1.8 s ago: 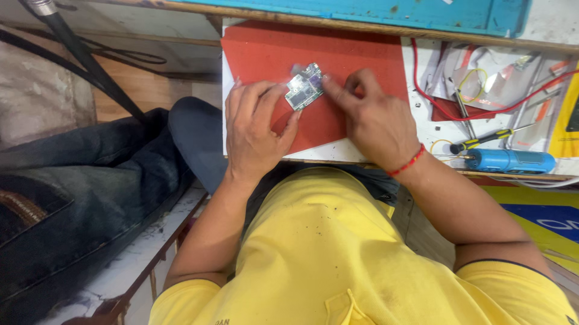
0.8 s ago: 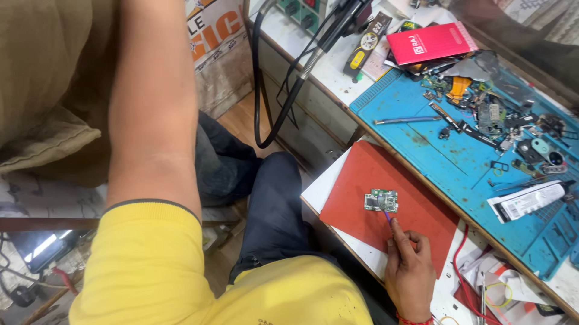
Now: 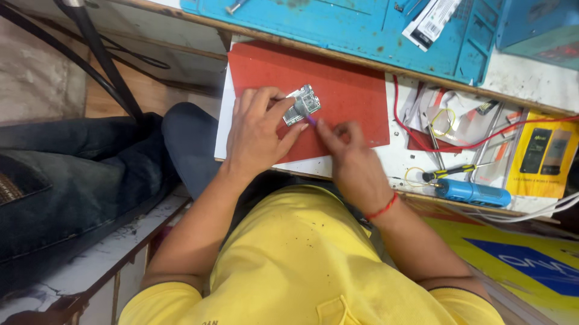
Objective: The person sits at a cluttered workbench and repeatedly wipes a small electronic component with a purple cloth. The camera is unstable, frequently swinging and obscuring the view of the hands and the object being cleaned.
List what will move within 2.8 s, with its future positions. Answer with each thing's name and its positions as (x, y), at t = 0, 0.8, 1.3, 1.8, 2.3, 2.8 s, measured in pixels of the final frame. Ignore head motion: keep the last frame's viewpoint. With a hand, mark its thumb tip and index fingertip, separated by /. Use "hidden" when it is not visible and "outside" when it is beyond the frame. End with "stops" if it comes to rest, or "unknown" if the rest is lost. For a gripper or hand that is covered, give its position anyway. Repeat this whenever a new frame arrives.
small green and silver circuit board: (301, 105) (292, 100) (300, 99) (310, 95) (304, 95) (303, 102)
purple toothbrush: (313, 122) (312, 101) (305, 103) (321, 94) (306, 101) (318, 102)
left hand: (300, 124)/(292, 95) (292, 124)/(286, 92) (292, 125)/(282, 97) (299, 122)/(289, 94) (294, 121)/(285, 96) (279, 124)/(259, 86)
right hand: (339, 142)/(317, 109) (337, 136)/(314, 110) (335, 130)/(312, 103) (347, 134)/(325, 105) (327, 121)/(308, 93) (330, 116)/(319, 97)

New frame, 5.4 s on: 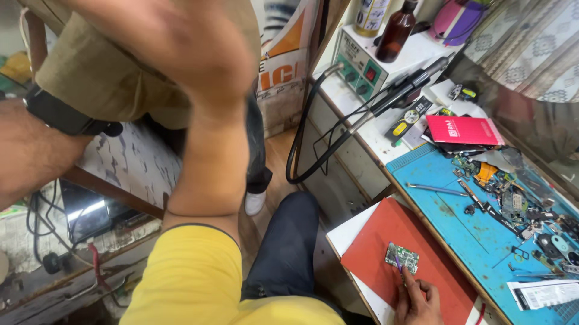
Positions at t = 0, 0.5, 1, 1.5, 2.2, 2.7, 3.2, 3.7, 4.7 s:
small green and silver circuit board: (402, 258) (402, 258) (402, 258) (387, 247) (388, 249) (388, 250) (388, 248) (387, 248) (385, 244)
purple toothbrush: (401, 267) (397, 264) (398, 271) (381, 258) (380, 257) (393, 261) (397, 245) (388, 258) (394, 256)
right hand: (403, 284)/(406, 268) (400, 284)/(402, 265) (400, 289)/(402, 269) (386, 291)/(389, 260) (397, 295)/(396, 258) (400, 292)/(394, 259) (399, 287)/(393, 252) (399, 296)/(397, 261) (400, 285)/(402, 251)

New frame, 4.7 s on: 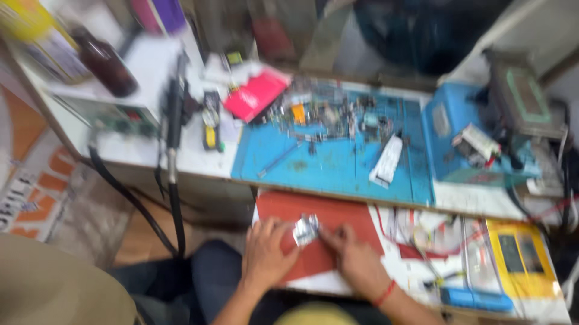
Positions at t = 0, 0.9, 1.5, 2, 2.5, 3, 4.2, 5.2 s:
purple toothbrush: (318, 232) (315, 229) (322, 221) (317, 219) (311, 230) (312, 242) (311, 221) (309, 244)
right hand: (339, 248)/(320, 222) (342, 251)/(323, 228) (339, 247)/(321, 224) (336, 249)/(317, 226) (333, 248)/(310, 228) (345, 250)/(319, 233) (337, 244)/(313, 227) (339, 258)/(317, 236)

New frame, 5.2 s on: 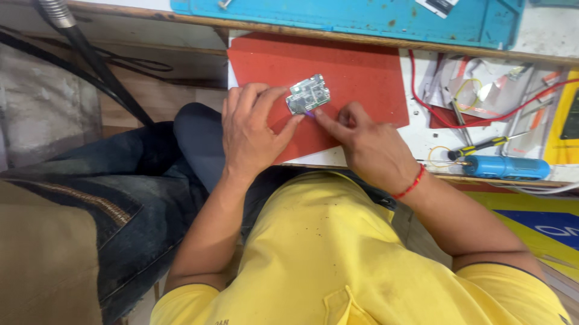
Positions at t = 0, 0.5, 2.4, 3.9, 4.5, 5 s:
purple toothbrush: (311, 114) (312, 110) (329, 103) (316, 110) (326, 91) (313, 106)
left hand: (298, 116)/(285, 89) (296, 119)/(285, 85) outside (306, 117)/(298, 87) (304, 116)/(295, 89) (303, 116)/(293, 89)
right hand: (351, 130)/(322, 103) (344, 131)/(315, 101) (344, 125)/(337, 104) (356, 129)/(330, 102) (356, 126)/(331, 98) (351, 125)/(324, 96)

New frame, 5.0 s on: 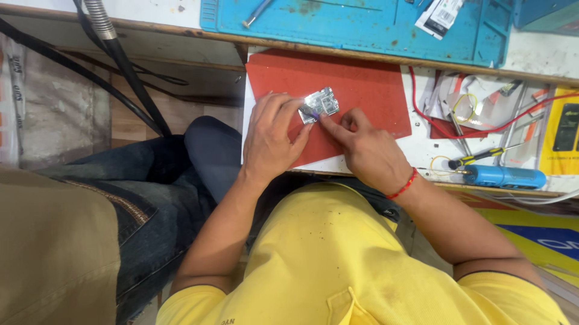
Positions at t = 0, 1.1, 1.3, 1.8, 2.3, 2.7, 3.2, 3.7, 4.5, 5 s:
purple toothbrush: (318, 117) (325, 112) (322, 110) (323, 124) (330, 122) (336, 107) (333, 114) (342, 106) (339, 104) (333, 111)
right hand: (354, 135)/(329, 108) (353, 133)/(329, 110) (351, 136)/(325, 114) (358, 136)/(331, 113) (362, 146)/(339, 117) (363, 138)/(338, 112) (354, 142)/(336, 112) (361, 137)/(342, 112) (364, 137)/(341, 109) (356, 134)/(336, 110)

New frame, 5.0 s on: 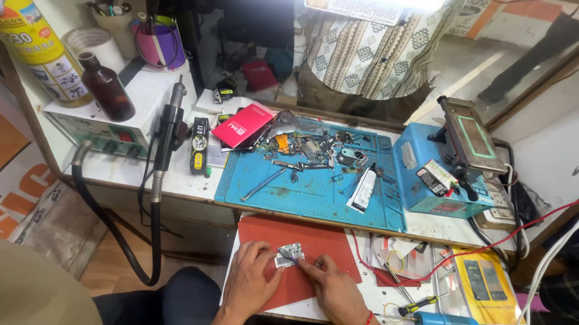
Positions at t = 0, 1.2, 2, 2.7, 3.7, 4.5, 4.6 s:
purple toothbrush: (297, 262) (293, 263) (321, 238) (383, 212) (348, 235) (291, 272) (284, 254)
right hand: (314, 280)/(299, 261) (310, 277)/(290, 256) (330, 263)/(323, 236) (373, 236)/(384, 212) (347, 243)/(340, 236) (309, 288)/(292, 266) (310, 282)/(291, 262)

